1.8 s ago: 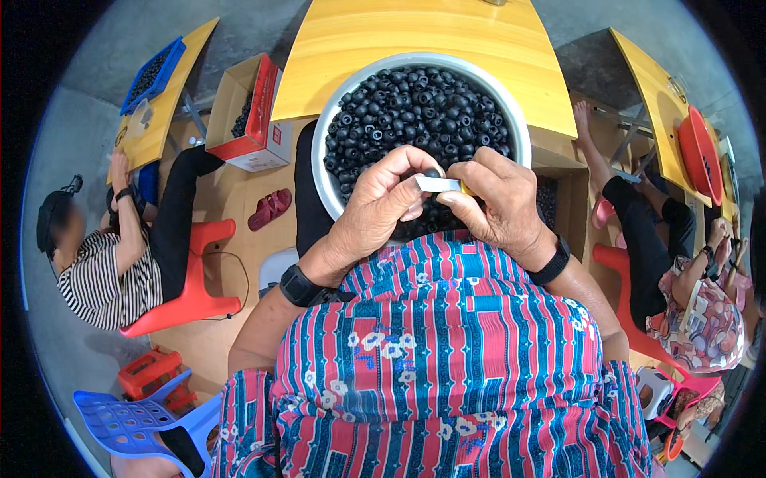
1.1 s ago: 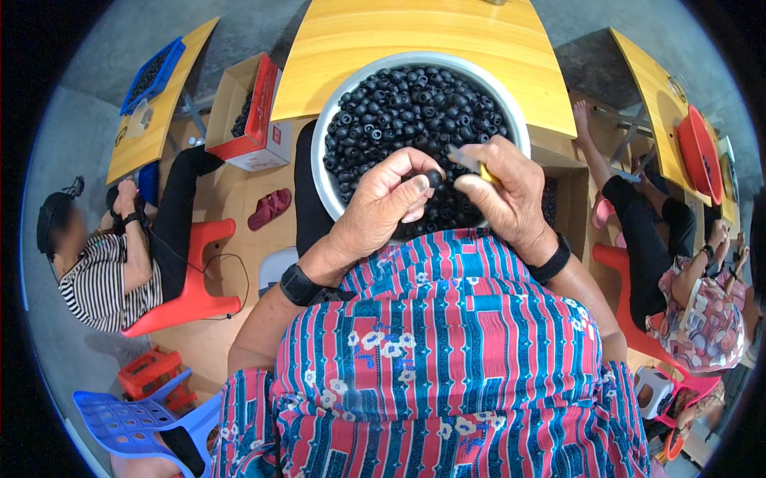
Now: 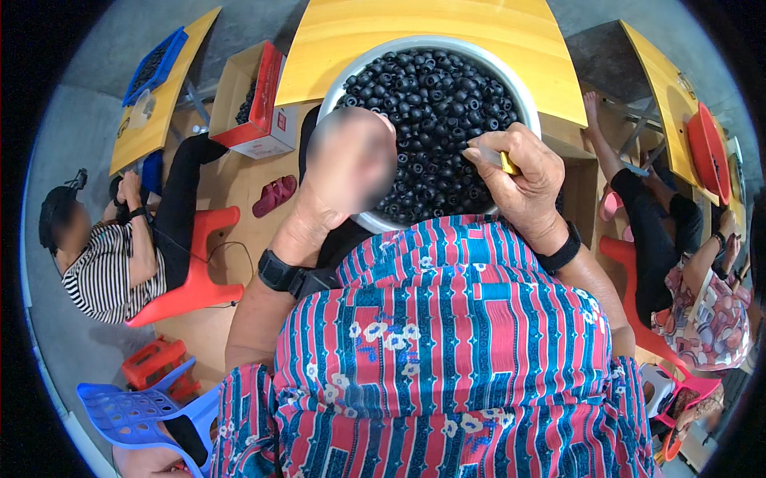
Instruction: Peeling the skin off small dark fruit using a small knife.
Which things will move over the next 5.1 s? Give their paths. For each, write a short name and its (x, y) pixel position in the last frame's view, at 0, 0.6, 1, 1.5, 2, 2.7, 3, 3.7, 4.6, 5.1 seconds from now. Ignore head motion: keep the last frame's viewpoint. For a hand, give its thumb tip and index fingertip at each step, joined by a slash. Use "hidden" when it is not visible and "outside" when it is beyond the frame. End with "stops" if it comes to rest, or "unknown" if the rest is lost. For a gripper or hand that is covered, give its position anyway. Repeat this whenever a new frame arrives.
small knife with yellow handle: (498, 159) (492, 154) (489, 155) (474, 159) (477, 156) (480, 150) (459, 164) (459, 165) (458, 168) (462, 177)
small dark fruit: hidden hidden hidden (436, 151) (451, 158) (435, 151) (433, 149) (436, 153) (433, 152) (423, 140)
left hand: (367, 124)/(389, 128) (394, 187)/(401, 173) (395, 180)/(403, 164) (421, 138)/(439, 146) (436, 148)/(450, 157) (425, 146)/(443, 151) (422, 145)/(438, 151) (424, 148)/(441, 155) (423, 151)/(439, 150) (412, 134)/(429, 143)
right hand: (476, 159)/(479, 149) (469, 154)/(475, 148) (466, 154)/(472, 147) (455, 169)/(452, 143) (454, 169)/(453, 148) (459, 165)/(462, 139) (452, 177)/(462, 161) (449, 178)/(462, 160) (445, 184)/(436, 134) (449, 192)/(450, 159)

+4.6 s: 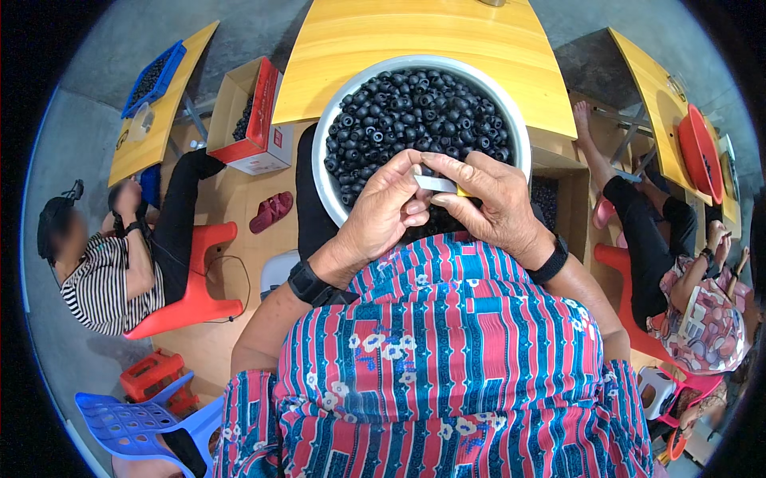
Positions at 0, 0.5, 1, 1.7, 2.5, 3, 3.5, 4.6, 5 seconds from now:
small knife with yellow handle: (450, 186) (454, 195) (452, 184) (475, 159) (451, 189) (448, 183) (447, 182) (461, 149) (460, 150)
left hand: (416, 171)/(432, 169) (405, 154)/(422, 162) (419, 172)/(434, 175) (418, 170)/(433, 177) (411, 159)/(427, 166) (413, 166)/(429, 172) (413, 166)/(429, 171) (395, 194)/(393, 189) (376, 210)/(386, 196)
right hand: (438, 202)/(428, 154) (441, 210)/(442, 178) (443, 197)/(455, 177) (458, 170)/(460, 153) (438, 201)/(452, 183) (438, 197)/(455, 176) (438, 196)/(454, 176) (461, 159)/(467, 163) (461, 162)/(466, 164)

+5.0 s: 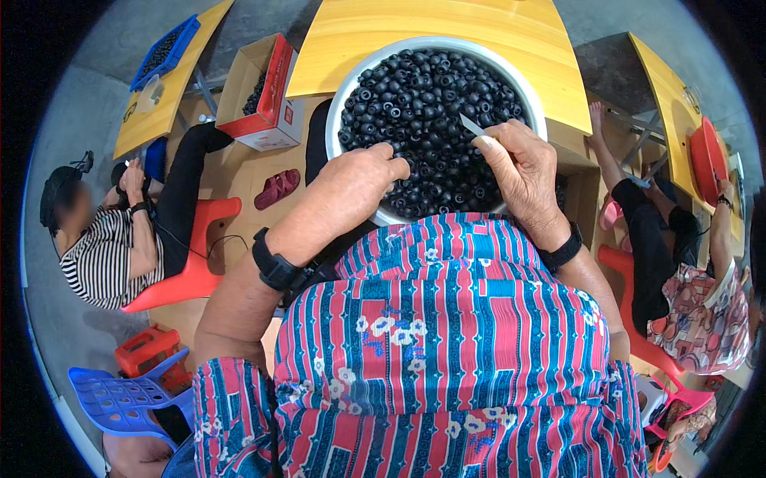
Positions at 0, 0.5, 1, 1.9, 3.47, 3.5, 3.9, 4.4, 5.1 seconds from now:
small knife with yellow handle: (479, 131) (476, 133) (475, 133) (484, 155) (466, 136) (470, 131) (471, 160) (460, 174) (469, 165)
small dark fruit: hidden hidden hidden (458, 153) (444, 154) (445, 156) (443, 151) (438, 142) (449, 150)
small dark fruit: hidden hidden hidden (432, 178) (418, 185) (417, 188) (420, 181) (417, 176) (422, 188)
left hand: (387, 187)/(398, 174) (388, 184)/(396, 174) (399, 185)/(400, 175) (440, 139)/(453, 150) (433, 146)/(449, 156) (433, 147)/(450, 157) (430, 137)/(447, 141) (424, 137)/(440, 140) (435, 145)/(452, 151)
right hand: (479, 143)/(483, 146) (476, 144)/(481, 148) (475, 144)/(480, 149) (462, 167)/(461, 141) (469, 151)/(478, 152) (472, 143)/(481, 148) (456, 173)/(454, 134) (459, 184)/(446, 133) (457, 176)/(471, 156)

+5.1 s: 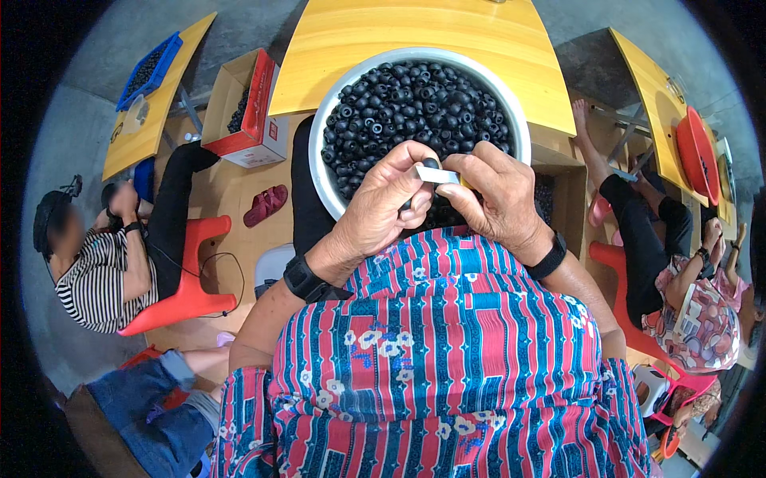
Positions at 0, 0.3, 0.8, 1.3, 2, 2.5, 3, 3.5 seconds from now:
small knife with yellow handle: (451, 178) (451, 177) (448, 178) (458, 171) (443, 201) (431, 178) hidden hidden
small dark fruit: (431, 165) (431, 165) (428, 167) (430, 172) (425, 166) (400, 97) (636, 188) hidden
small dark fruit: (406, 204) (406, 204) (402, 205) (407, 206) (403, 205) (364, 136) (610, 185) hidden
left hand: (416, 161)/(434, 165) (417, 161)/(435, 165) (415, 161)/(432, 170) (422, 162)/(436, 165) (414, 165)/(434, 164) (389, 89)/(408, 101) (645, 175)/(634, 190) (690, 275)/(666, 279)
right hand: (439, 190)/(453, 169) (441, 190)/(454, 169) (439, 191)/(449, 171) (441, 184)/(439, 152) (451, 181)/(428, 160) (445, 185)/(453, 181) (437, 176)/(432, 137) (438, 180)/(443, 173)

